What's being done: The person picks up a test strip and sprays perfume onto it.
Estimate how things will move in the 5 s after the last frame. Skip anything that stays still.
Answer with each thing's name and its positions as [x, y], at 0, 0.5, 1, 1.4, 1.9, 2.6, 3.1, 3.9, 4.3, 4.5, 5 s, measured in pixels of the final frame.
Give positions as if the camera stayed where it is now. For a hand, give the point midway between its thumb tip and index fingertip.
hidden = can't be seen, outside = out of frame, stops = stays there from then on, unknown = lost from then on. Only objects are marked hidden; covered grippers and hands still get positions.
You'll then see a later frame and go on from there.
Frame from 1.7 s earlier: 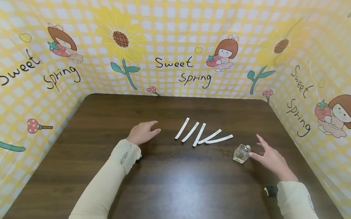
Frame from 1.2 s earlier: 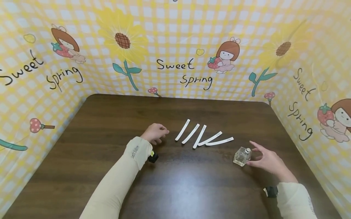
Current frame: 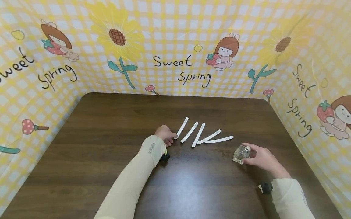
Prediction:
clear glass perfume bottle: [241, 154] [241, 154] [241, 154] [242, 153] [245, 146] [245, 139] [229, 135] [208, 130] [208, 130] [208, 130] [211, 129]
left hand: [170, 138] [172, 138] [170, 139] [169, 137] [170, 135] [169, 137] [167, 139] [164, 140] [164, 140] [164, 141] [160, 141]
right hand: [235, 153] [233, 153] [234, 155] [236, 154] [238, 144] [237, 135] [220, 129] [197, 126] [197, 127] [198, 126] [201, 124]

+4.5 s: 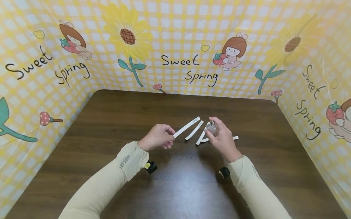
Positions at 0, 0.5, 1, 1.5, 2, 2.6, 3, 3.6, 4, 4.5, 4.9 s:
clear glass perfume bottle: [212, 128] [215, 128] [216, 128] [217, 127] [220, 127] [223, 129] [224, 129] stops
white paper test strip: [186, 126] [182, 126] [174, 127] [170, 128] [169, 128] [171, 125] [171, 123] [172, 122] [172, 122] [172, 125] [172, 127]
left hand: [169, 137] [165, 137] [157, 138] [154, 139] [153, 139] [158, 137] [159, 134] [161, 131] [162, 131] [163, 133] [163, 135]
right hand: [202, 124] [205, 123] [207, 123] [207, 123] [210, 122] [213, 123] [214, 123] stops

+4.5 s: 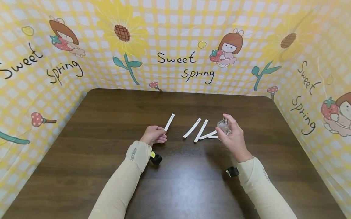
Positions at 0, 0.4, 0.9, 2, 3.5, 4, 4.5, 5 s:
clear glass perfume bottle: [223, 127] [224, 128] [224, 128] [227, 128] [243, 133] stops
left hand: [160, 131] [160, 133] [160, 135] [163, 132] [180, 134] [180, 136] [180, 135] [177, 131]
right hand: [214, 121] [214, 122] [214, 123] [217, 122] [233, 127] stops

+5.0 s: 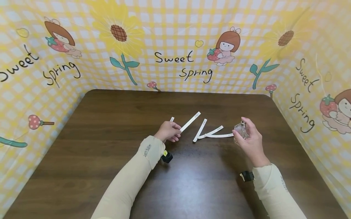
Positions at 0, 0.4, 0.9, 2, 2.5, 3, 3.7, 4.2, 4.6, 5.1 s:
clear glass perfume bottle: [241, 131] [237, 129] [226, 128] [199, 131] [205, 128] [208, 127] [211, 126] [218, 126] [223, 128] [229, 129]
white paper test strip: [190, 122] [187, 123] [182, 127] [173, 131] [170, 131] [169, 131] [172, 130] [175, 126] [175, 123] [176, 122]
left hand: [176, 131] [172, 133] [167, 136] [155, 140] [153, 141] [152, 141] [157, 140] [163, 136] [164, 133] [166, 132]
right hand: [232, 125] [227, 124] [216, 123] [189, 128] [195, 123] [197, 122] [202, 121] [208, 122] [213, 124] [219, 124]

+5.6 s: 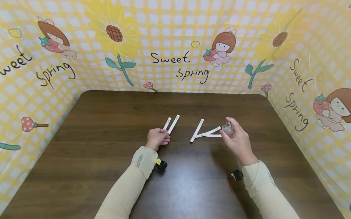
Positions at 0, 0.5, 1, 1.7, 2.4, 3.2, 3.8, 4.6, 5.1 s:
clear glass perfume bottle: [227, 129] [228, 129] [228, 130] [231, 130] [245, 136] [247, 137] [247, 136] [242, 135] [234, 134]
white paper test strip: [197, 130] [197, 130] [197, 130] [197, 130] [197, 130] [200, 127] [199, 126] [192, 121] [188, 124]
left hand: [163, 133] [164, 135] [165, 136] [169, 133] [183, 142] [186, 142] [184, 141] [178, 137] [174, 139]
right hand: [217, 125] [218, 125] [218, 125] [221, 126] [235, 131] [237, 132] [237, 132] [232, 131] [225, 129]

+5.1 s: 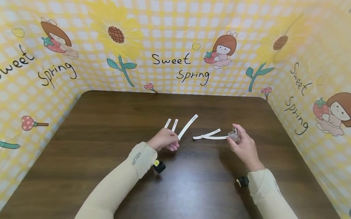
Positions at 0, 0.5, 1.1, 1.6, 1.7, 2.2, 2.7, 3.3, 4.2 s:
clear glass perfume bottle: [234, 136] [225, 136] [216, 134] [216, 134] [216, 135] [218, 131] [220, 132] [231, 136] [236, 134]
white paper test strip: [187, 126] [182, 128] [180, 134] [184, 134] [184, 134] [183, 136] [182, 136] [181, 129] [182, 129]
left hand: [173, 141] [168, 145] [165, 150] [168, 151] [168, 151] [167, 153] [167, 151] [169, 145] [173, 141]
right hand: [224, 131] [214, 132] [205, 130] [205, 130] [205, 130] [207, 127] [211, 127] [221, 131] [226, 129]

